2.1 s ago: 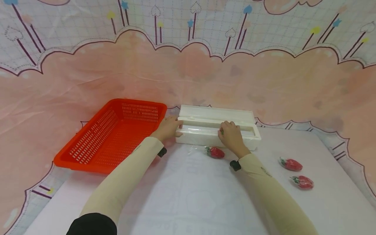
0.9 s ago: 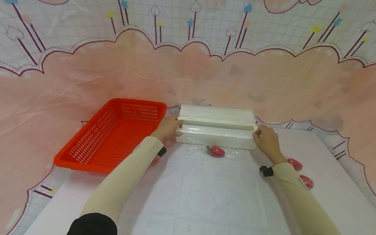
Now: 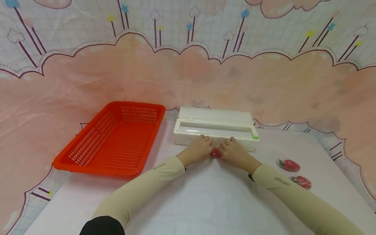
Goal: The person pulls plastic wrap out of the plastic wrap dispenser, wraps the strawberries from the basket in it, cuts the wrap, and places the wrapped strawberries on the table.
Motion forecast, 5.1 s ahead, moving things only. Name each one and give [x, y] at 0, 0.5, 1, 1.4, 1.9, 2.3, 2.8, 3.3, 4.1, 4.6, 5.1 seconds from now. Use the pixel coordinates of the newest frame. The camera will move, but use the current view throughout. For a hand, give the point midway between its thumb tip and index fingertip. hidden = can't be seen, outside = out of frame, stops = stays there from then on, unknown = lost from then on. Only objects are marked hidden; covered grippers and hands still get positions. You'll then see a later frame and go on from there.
red strawberry: [215, 153] [213, 156] [214, 175] [214, 176] [213, 178] [212, 179] [213, 177] [212, 176] [211, 175] stops
clear plastic wrap sheet: [215, 152] [214, 154] [215, 166] [216, 169] [214, 172] [213, 177] stops
left hand: [206, 148] [204, 153] [202, 173] [202, 175] [205, 180] [205, 179] [206, 177] [206, 174] [205, 175] [204, 176] [199, 177]
right hand: [216, 153] [215, 156] [217, 175] [214, 176] [212, 179] [212, 177] [212, 177] [212, 175] [211, 173] [209, 175] [215, 177]

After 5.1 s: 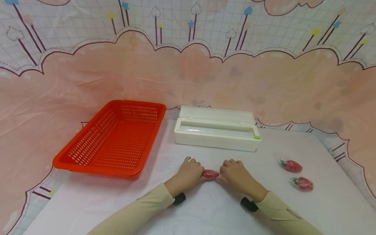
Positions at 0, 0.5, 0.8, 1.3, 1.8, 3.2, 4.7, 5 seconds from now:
red strawberry: [210, 174] [208, 170] [210, 170] [213, 171] [214, 169] [213, 167] [221, 169] [228, 168]
clear plastic wrap sheet: [213, 175] [217, 174] [217, 175] [215, 174] [215, 173] [214, 173] [221, 171] [228, 168]
left hand: [200, 177] [197, 172] [200, 172] [205, 179] [205, 170] [205, 167] [212, 168] [217, 170]
right hand: [215, 178] [215, 180] [217, 177] [214, 177] [215, 170] [209, 171] [219, 170] [230, 167]

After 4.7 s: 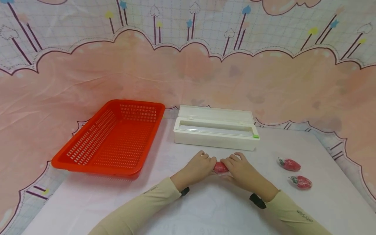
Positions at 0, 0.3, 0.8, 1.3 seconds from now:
red strawberry: [220, 168] [227, 167] [245, 164] hidden
clear plastic wrap sheet: [220, 170] [227, 167] [245, 165] hidden
left hand: [211, 167] [216, 169] [233, 165] unknown
right hand: [218, 168] [228, 166] [245, 165] unknown

